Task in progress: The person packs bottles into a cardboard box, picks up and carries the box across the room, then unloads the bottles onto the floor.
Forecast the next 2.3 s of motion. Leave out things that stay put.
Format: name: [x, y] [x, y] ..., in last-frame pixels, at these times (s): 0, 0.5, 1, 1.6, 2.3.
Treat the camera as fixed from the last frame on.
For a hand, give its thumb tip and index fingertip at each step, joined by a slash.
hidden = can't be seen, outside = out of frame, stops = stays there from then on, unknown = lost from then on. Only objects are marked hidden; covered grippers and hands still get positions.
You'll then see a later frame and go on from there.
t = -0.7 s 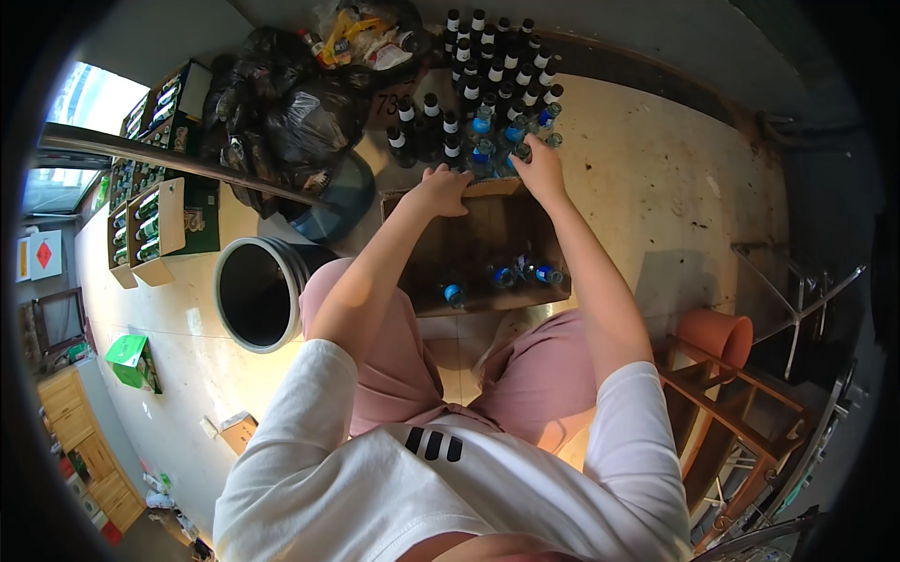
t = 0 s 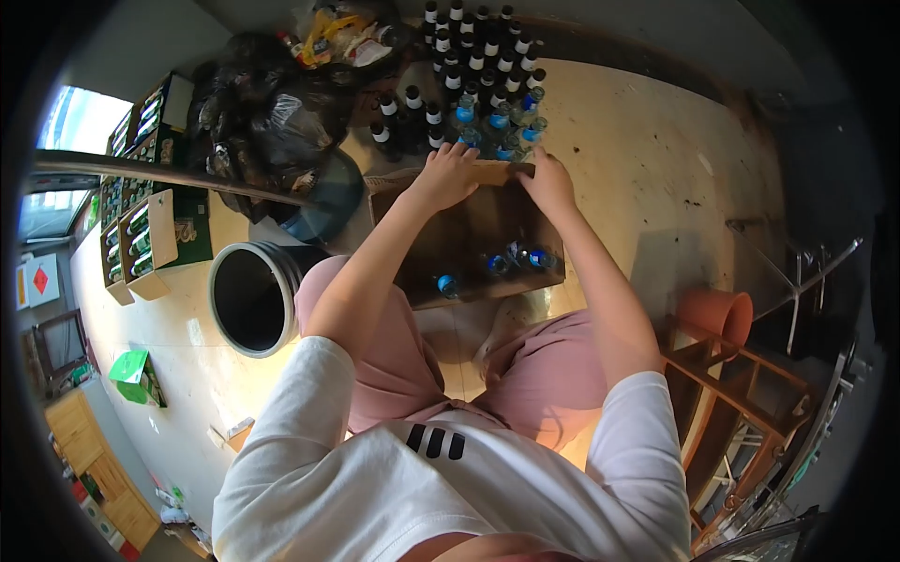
clear glass bottle with blue label: [530, 259] [522, 251] [555, 194] [587, 143] [553, 116]
left hand: [470, 187]/[474, 151] [500, 197]/[509, 167] [502, 187]/[509, 158] [487, 179]/[488, 149] [476, 175]/[477, 145]
right hand: [520, 176]/[537, 155] [542, 250]/[538, 239] [571, 178]/[586, 172] [598, 123]/[616, 122] [561, 108]/[576, 99]

